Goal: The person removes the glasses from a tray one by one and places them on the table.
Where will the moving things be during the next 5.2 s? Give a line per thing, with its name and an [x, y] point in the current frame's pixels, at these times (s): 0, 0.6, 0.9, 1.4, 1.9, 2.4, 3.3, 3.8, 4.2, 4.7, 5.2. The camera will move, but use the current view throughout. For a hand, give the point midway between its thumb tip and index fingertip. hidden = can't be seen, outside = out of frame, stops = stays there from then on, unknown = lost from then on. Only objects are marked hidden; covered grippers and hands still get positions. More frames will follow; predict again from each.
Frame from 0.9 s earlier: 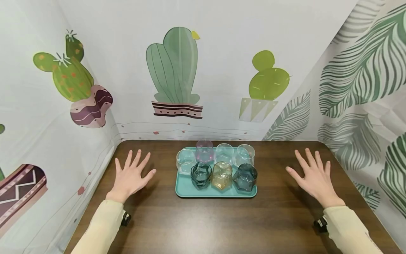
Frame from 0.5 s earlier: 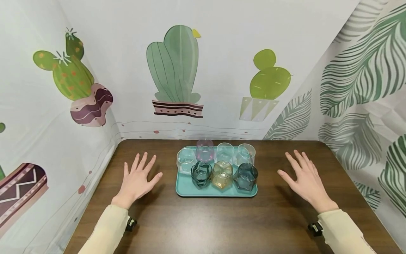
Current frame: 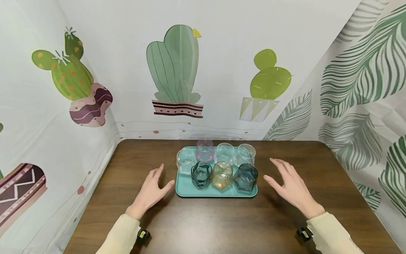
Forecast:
smoky gray glass: [246, 177] [246, 177] [246, 177] [246, 177] [247, 177] [262, 170] [290, 161] [302, 154] [307, 149] [309, 146] [308, 145]
left hand: [168, 173] [178, 181] stops
right hand: [269, 169] [254, 174] [253, 175] [249, 176] [250, 176] [265, 170] [295, 160] [306, 153] [313, 147] [317, 143] [316, 143]

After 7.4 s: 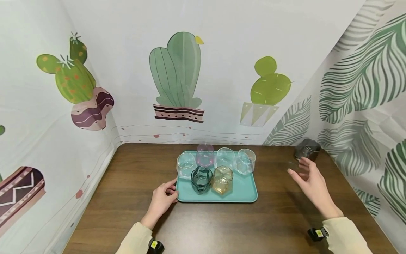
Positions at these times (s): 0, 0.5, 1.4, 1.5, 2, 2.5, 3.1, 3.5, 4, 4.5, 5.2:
clear glass: [245, 162] [245, 162] [245, 162] [245, 162] [245, 161] [248, 160] [265, 157] [276, 154] [286, 152] stops
right hand: [298, 164] [280, 168] [252, 162] [252, 161] [248, 159] [252, 158] [270, 155] [282, 153] [291, 151] [293, 150] [295, 151]

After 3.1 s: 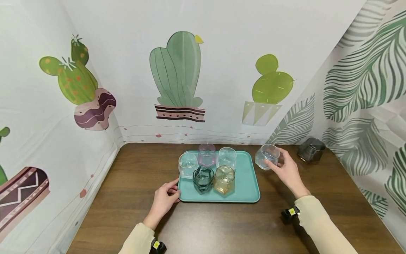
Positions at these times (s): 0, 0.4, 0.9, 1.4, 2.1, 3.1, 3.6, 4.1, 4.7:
clear glass: [267, 157] [279, 154] [289, 152] stops
right hand: [273, 155] [285, 152] [295, 150] [297, 150] [298, 150] [303, 152] [282, 158] [252, 168] [230, 177]

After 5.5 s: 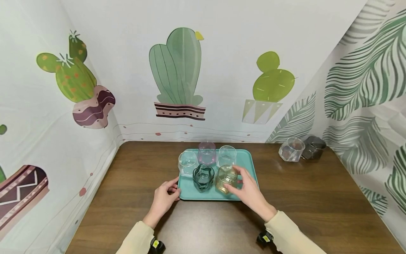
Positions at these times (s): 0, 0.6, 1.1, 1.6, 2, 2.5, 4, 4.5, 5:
amber glass: [226, 179] [238, 179] [255, 167] [268, 157] [269, 154] [270, 151] stops
right hand: [230, 176] [241, 176] [261, 165] [275, 154] [276, 150] [276, 148] [280, 150] [276, 153] [258, 158]

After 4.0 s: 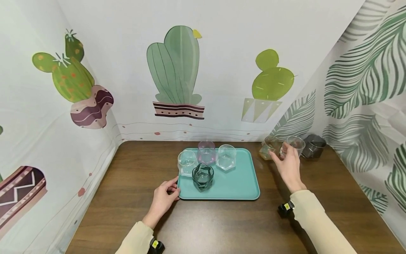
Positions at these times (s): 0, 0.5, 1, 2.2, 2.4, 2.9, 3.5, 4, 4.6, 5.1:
dark green glass: [203, 176] [203, 176] [203, 176] [203, 176] [203, 176] [203, 177] [207, 178] [220, 179] [241, 175] [262, 172]
right hand: [279, 149] [275, 151] [257, 157] [210, 173] [206, 174] [203, 174] [207, 176] [219, 177] [241, 174] [265, 170]

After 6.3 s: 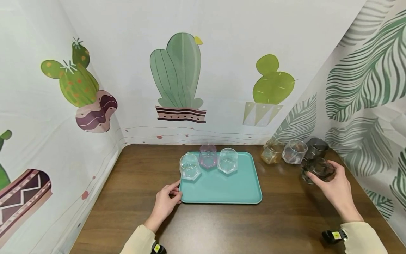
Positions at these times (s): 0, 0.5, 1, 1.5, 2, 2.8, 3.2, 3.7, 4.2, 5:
dark green glass: [318, 171] [329, 171] stops
right hand: [321, 168] [334, 168] [336, 167] [337, 166] [336, 165] [341, 165] [342, 163] [321, 160] [296, 159] [260, 156]

